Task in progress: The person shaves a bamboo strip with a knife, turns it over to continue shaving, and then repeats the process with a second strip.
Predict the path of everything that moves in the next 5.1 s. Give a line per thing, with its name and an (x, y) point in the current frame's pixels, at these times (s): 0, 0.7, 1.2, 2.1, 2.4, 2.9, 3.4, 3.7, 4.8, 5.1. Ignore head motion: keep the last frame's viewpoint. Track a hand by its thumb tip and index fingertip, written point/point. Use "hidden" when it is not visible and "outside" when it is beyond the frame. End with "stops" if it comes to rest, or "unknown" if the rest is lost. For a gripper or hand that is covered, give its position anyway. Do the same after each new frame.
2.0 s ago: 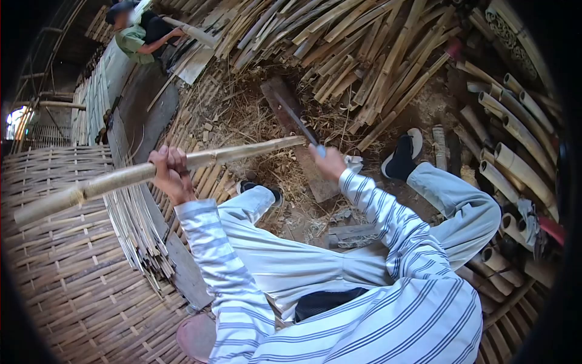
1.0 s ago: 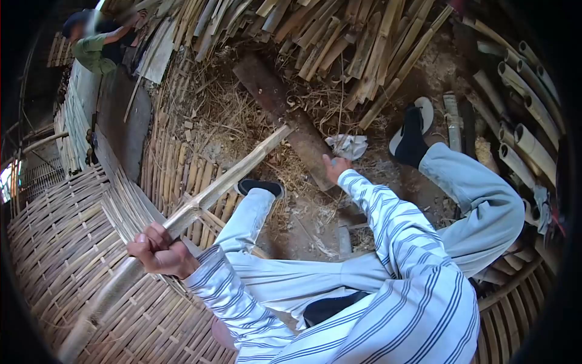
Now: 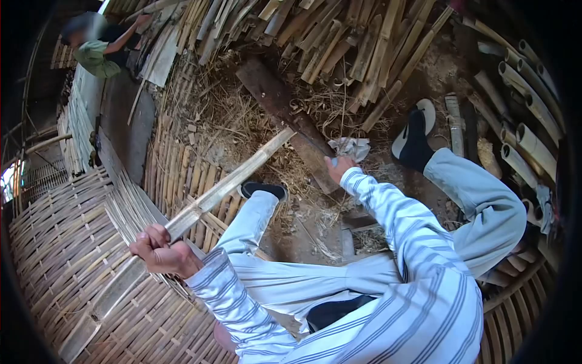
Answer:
long split bamboo strip: (178, 224) (178, 234) (173, 235) (175, 233) (180, 234) (183, 233) (180, 233) (181, 229) (186, 222) (185, 220)
long knife with blue handle: (309, 139) (313, 140) (316, 143) (323, 144) (318, 130) (306, 147) (299, 143) (297, 144) (294, 141) (311, 148)
left hand: (135, 231)/(146, 246) (144, 238)/(153, 253) (143, 236)/(155, 248) (145, 236)/(153, 249) (147, 239)/(156, 250) (146, 242)/(160, 251) (146, 241)/(155, 250) (142, 239)/(150, 250) stops
right hand: (328, 154)/(340, 157) (333, 155)/(346, 160) (329, 156)/(343, 167) (338, 161)/(350, 163) (329, 145)/(335, 156) (320, 165)/(334, 165) (309, 155)/(321, 162) (312, 158)/(324, 166) (315, 155)/(328, 162) (322, 156)/(333, 160)

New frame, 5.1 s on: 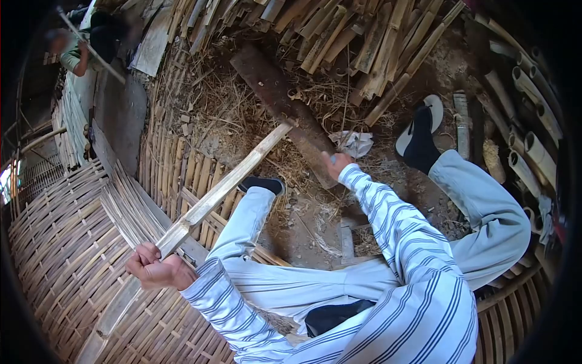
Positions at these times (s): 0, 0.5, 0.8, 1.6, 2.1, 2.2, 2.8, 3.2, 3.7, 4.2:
long split bamboo strip: (176, 233) (176, 239) (171, 239) (170, 234) (166, 239) (166, 240) (171, 237) (172, 237) (177, 240) (172, 236)
long knife with blue handle: (311, 144) (285, 128) (308, 132) (326, 141) (317, 144) (316, 144) (308, 140) (320, 141) (298, 150) (310, 148)
right hand: (322, 152)/(334, 156) (315, 153)/(327, 161) (322, 147)/(336, 150) (335, 157)/(347, 164) (330, 158)/(344, 161) (328, 159)/(342, 165) (324, 161)/(335, 168) (330, 161)/(342, 165) (315, 166)/(329, 171) (324, 161)/(334, 169)

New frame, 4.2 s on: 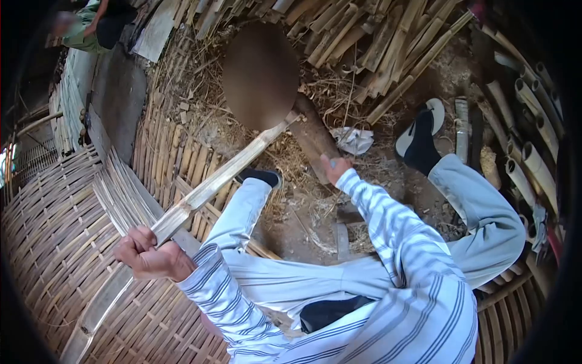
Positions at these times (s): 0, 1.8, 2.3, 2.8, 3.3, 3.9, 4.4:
long split bamboo strip: (170, 222) (157, 238) (168, 228) (179, 242) (175, 234) (176, 240) (178, 236)
long knife with blue handle: (312, 142) hidden (308, 141) (305, 129) (310, 132) (314, 126) (318, 133)
left hand: (123, 237)/(135, 253) (123, 238)/(133, 253) (120, 240)/(139, 257) (137, 258)/(153, 274) (131, 252)/(147, 268) (141, 258)/(149, 273) (136, 255)/(150, 271)
right hand: (325, 155)/(335, 164) outside (319, 156)/(329, 162) (316, 146)/(326, 153) (329, 150)/(339, 152) (329, 142)/(341, 147) (335, 152)/(345, 155)

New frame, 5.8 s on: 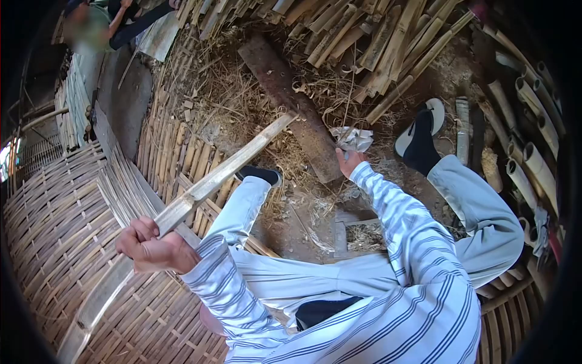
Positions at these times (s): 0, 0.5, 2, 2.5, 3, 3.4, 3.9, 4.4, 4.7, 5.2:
long split bamboo strip: (171, 217) (167, 217) (163, 228) (129, 260) (169, 308) (186, 290) (166, 301) (141, 281) (164, 278) (177, 268)
long knife with blue handle: (331, 135) (325, 132) (283, 133) (326, 125) (226, 196) (265, 165) (303, 117) (304, 112) (262, 139) (261, 156)
left hand: (128, 226)/(137, 242) (125, 228)/(136, 242) (132, 238)/(142, 253) (121, 244)/(132, 254) (136, 320)/(168, 315) (153, 318)/(176, 315) (136, 338)/(157, 319) (111, 282)/(134, 275) (120, 300)/(152, 299) (142, 301)/(162, 303)
right hand: (338, 151)/(349, 154) (332, 146)/(344, 152) (301, 147)/(313, 157) (362, 172)/(370, 185) (282, 224)/(299, 223) (300, 187)/(314, 198) (327, 155)/(334, 171) (331, 153)/(336, 168) (301, 187)/(314, 196) (283, 175)/(296, 189)

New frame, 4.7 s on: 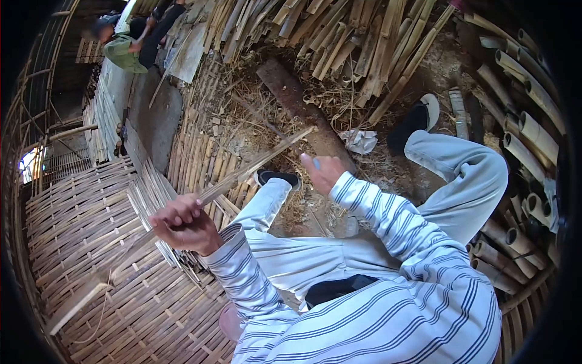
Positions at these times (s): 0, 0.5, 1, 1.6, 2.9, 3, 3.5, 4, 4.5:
long split bamboo strip: (189, 206) (200, 205) (201, 200) (191, 200) (169, 232) (175, 234) (190, 227) (199, 211) (192, 200)
long knife with blue handle: (271, 127) (273, 147) (273, 141) (294, 144) (340, 94) (338, 96) (278, 159) (283, 154) (300, 144)
left hand: (150, 216)/(175, 224) (166, 223)/(181, 234) (166, 223)/(180, 233) (153, 216)/(167, 229) (156, 240)/(166, 236) (159, 244)/(172, 241) (161, 234)/(179, 241) (165, 226)/(180, 233) (152, 214)/(166, 222)
right hand: (300, 161)/(315, 174) (290, 160)/(303, 175) (295, 160)/(305, 174) (307, 155)/(313, 166) (365, 138)/(373, 157) (362, 135)/(368, 156) (300, 185)/(314, 197) (296, 162)/(305, 175) (307, 156)/(313, 169)

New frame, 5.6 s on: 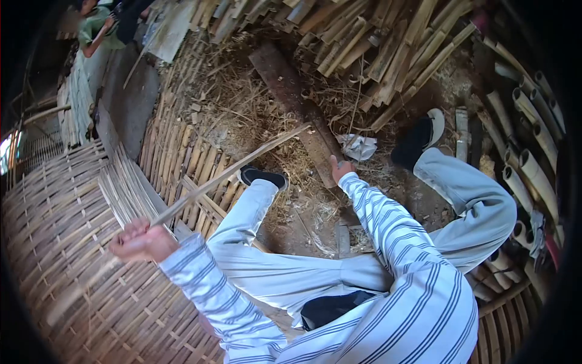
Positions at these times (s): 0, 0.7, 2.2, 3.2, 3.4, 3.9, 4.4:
long split bamboo strip: (168, 214) (115, 211) (254, 235) (186, 334) (189, 350) (183, 346) (173, 306)
long knife with blue handle: (323, 141) (410, 64) (356, 105) (344, 108) (343, 109) (352, 109) (261, 168)
left hand: (115, 235)/(128, 242) (84, 160)/(127, 159) (136, 319)/(155, 319) outside outside outside outside
right hand: (331, 156)/(340, 166) (368, 186)/(386, 163) (307, 177)/(296, 182) (348, 159)/(355, 163) (349, 152)/(357, 157) (355, 148)/(365, 162) (314, 213)/(322, 213)

